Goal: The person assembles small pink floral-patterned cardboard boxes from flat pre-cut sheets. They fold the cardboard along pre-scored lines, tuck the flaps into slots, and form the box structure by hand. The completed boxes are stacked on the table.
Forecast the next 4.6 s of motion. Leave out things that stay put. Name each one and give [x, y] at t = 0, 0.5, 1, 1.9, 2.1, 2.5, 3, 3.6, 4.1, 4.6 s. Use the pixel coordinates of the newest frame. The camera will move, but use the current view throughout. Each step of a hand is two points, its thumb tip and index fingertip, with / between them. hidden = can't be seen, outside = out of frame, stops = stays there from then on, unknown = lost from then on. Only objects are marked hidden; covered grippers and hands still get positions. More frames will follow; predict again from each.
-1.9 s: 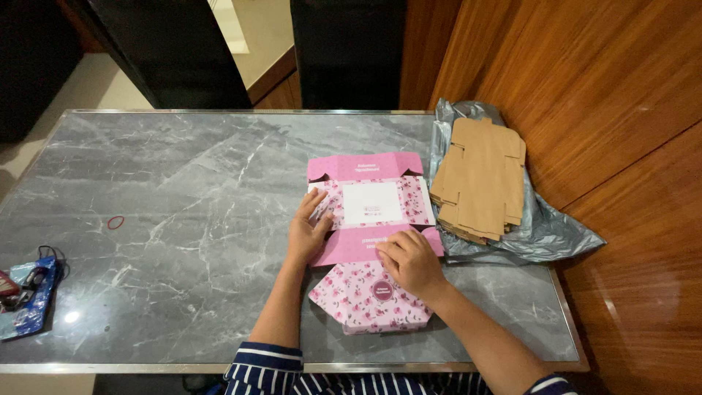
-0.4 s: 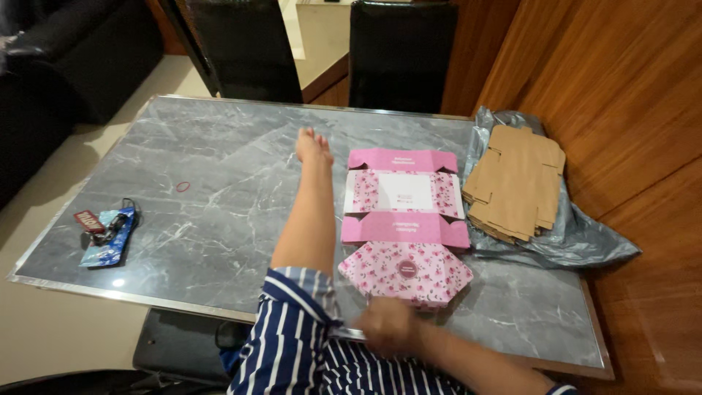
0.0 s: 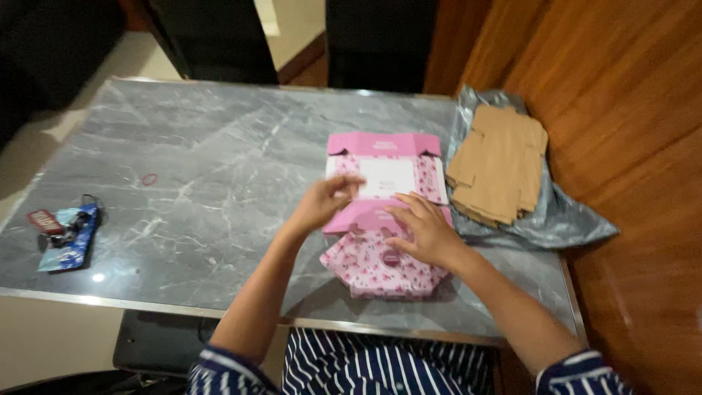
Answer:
pink floral cardboard box sheet: [384, 214] [384, 214] [400, 217] [416, 170] [414, 171] [405, 173] [405, 174] [397, 170] [401, 183] [410, 190]
left hand: [355, 195]/[361, 181] [349, 265]/[351, 256] [365, 290]/[371, 257] [393, 249]/[390, 228] [364, 238]/[363, 228] [378, 261]/[382, 238] [380, 250]/[375, 245] [376, 246]/[376, 238] [369, 279]/[373, 237] [360, 217]/[358, 219]
right hand: [389, 243]/[386, 208] [382, 274]/[367, 250] [407, 287]/[397, 271] [415, 241]/[410, 229] [430, 257]/[416, 241] [452, 260]/[464, 228] [410, 259]/[421, 251] [428, 239]/[437, 225] [436, 262]/[440, 259] [439, 236]/[437, 221]

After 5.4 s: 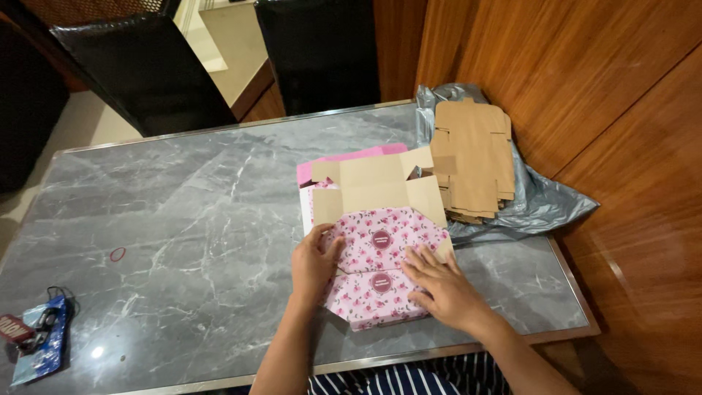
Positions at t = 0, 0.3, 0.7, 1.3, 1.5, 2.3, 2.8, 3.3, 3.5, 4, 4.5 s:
pink floral cardboard box sheet: [380, 211] [377, 220] [389, 241] [387, 234] [387, 237] [394, 230] [395, 231] [365, 248] [358, 261] [364, 267] [389, 265]
left hand: [343, 240]/[331, 229] [341, 261]/[334, 256] [340, 289]/[335, 284] [296, 213]/[311, 203] [333, 228]/[318, 192] [350, 250]/[342, 216] [326, 250]/[338, 238] [301, 224]/[309, 219] [311, 232]/[314, 243] [325, 247]/[318, 249] [299, 223]/[265, 203]
right hand: [409, 297]/[403, 264] [438, 284]/[457, 240] [443, 292]/[446, 270] [446, 269]/[438, 262] [439, 257]/[432, 248] [397, 302]/[397, 262] [484, 228]/[495, 201] [422, 211]/[426, 175] [412, 220]/[407, 195] [383, 253]/[382, 215] [447, 201]/[467, 178]

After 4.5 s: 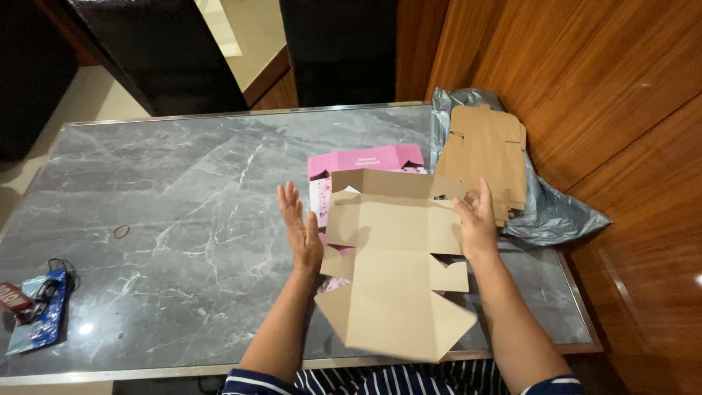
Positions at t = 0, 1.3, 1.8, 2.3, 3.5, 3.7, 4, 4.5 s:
pink floral cardboard box sheet: [395, 261] [378, 267] [384, 271] [382, 242] [373, 238] [376, 237] [372, 232] [380, 228]
left hand: [311, 213]/[278, 190] [323, 201]/[304, 187] [385, 223]/[357, 185] [330, 186]/[321, 168] [386, 282]/[366, 232] [411, 292]/[390, 240] [418, 287]/[389, 240] [382, 264]/[378, 235]
right hand: [458, 201]/[479, 180] [362, 221]/[370, 190] [408, 201]/[400, 188] [458, 207]/[466, 187] [391, 284]/[385, 243] [408, 274]/[409, 229] [430, 279]/[435, 245] [414, 314]/[410, 289]

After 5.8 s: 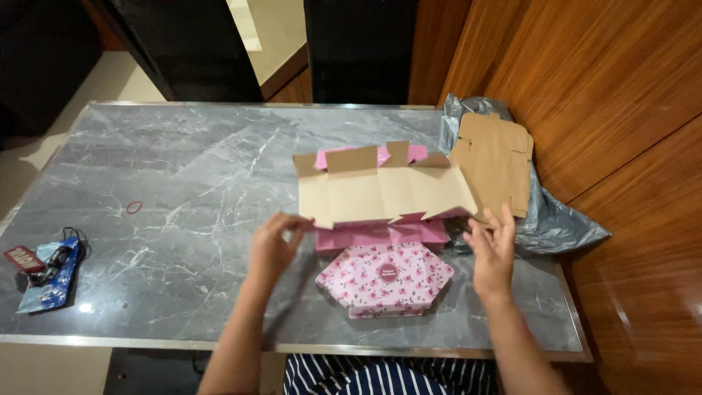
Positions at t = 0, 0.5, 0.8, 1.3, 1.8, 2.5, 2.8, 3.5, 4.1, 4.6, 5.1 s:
pink floral cardboard box sheet: [384, 193] [380, 217] [379, 225] [385, 249] [380, 236] [379, 219] [376, 222] [375, 202] [390, 202] stops
left hand: [307, 228]/[309, 220] [407, 283]/[406, 258] [427, 285]/[421, 239] [402, 216]/[404, 204] [390, 222]/[388, 211] [411, 235]/[414, 222] [414, 236]/[413, 223] [415, 240]/[418, 226] [383, 257]/[381, 233] [374, 250]/[374, 241] [379, 258]/[386, 247]
right hand: [479, 229]/[504, 208] [395, 309]/[411, 260] [432, 286]/[441, 257] [448, 273]/[440, 256] [458, 252]/[466, 246] [439, 267]/[439, 261] [442, 268]/[441, 263] [422, 265]/[423, 234] [439, 231]/[445, 209] [426, 233]/[428, 226] [415, 239]/[417, 233]

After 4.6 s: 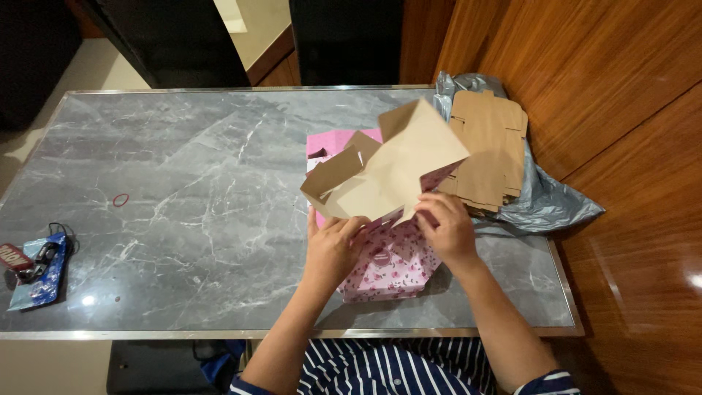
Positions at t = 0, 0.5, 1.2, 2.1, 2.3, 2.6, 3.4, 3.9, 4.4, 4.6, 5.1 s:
pink floral cardboard box sheet: [384, 176] [384, 178] [376, 191] [400, 199] [395, 200] [399, 203] [405, 192] [405, 186] [411, 200] [412, 203] [435, 191]
left hand: [366, 233]/[365, 224] [371, 241]/[378, 229] [391, 240]/[393, 214] [362, 205]/[374, 202] [378, 215]/[377, 204] [382, 220]/[383, 207] [359, 214]/[383, 218] [342, 215]/[359, 215] [384, 212]/[386, 223] [382, 216]/[387, 219] [413, 253]/[423, 258]
right hand: [419, 214]/[421, 206] [407, 220]/[409, 214] [402, 223]/[404, 199] [438, 238]/[417, 196] [462, 206]/[433, 191] [440, 207]/[435, 195] [436, 194]/[440, 187] [440, 191]/[445, 184] [420, 211]/[413, 202] [412, 213]/[403, 208] [409, 218]/[414, 200]

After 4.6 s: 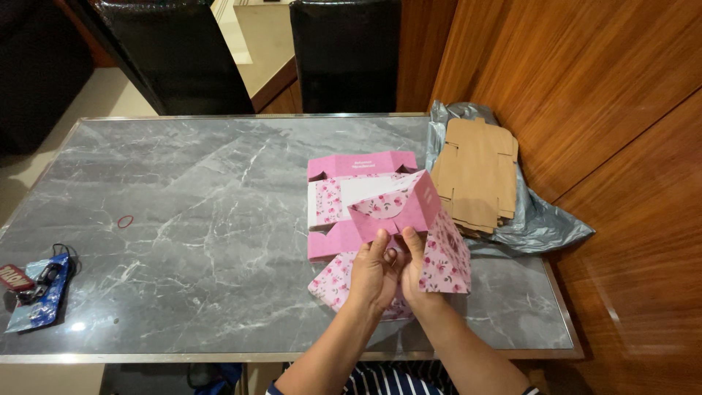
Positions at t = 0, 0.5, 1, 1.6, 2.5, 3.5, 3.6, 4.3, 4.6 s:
pink floral cardboard box sheet: [408, 219] [430, 208] [382, 240] [376, 238] [377, 235] [392, 239] [398, 242] [385, 239] [371, 242]
left hand: [380, 232]/[385, 235] [411, 268]/[420, 273] [341, 250]/[314, 198] [344, 234]/[333, 214] [341, 228]/[344, 220] [354, 243]/[354, 220] [364, 250]/[356, 217] [359, 267]/[327, 204] [353, 270]/[322, 207]
right hand: [408, 229]/[399, 224] [406, 234]/[410, 217] [421, 267]/[409, 251] [431, 254]/[434, 218] [415, 251]/[425, 219] [428, 260]/[439, 218] [434, 262]/[448, 219] [416, 276]/[436, 263] [404, 286]/[425, 271]

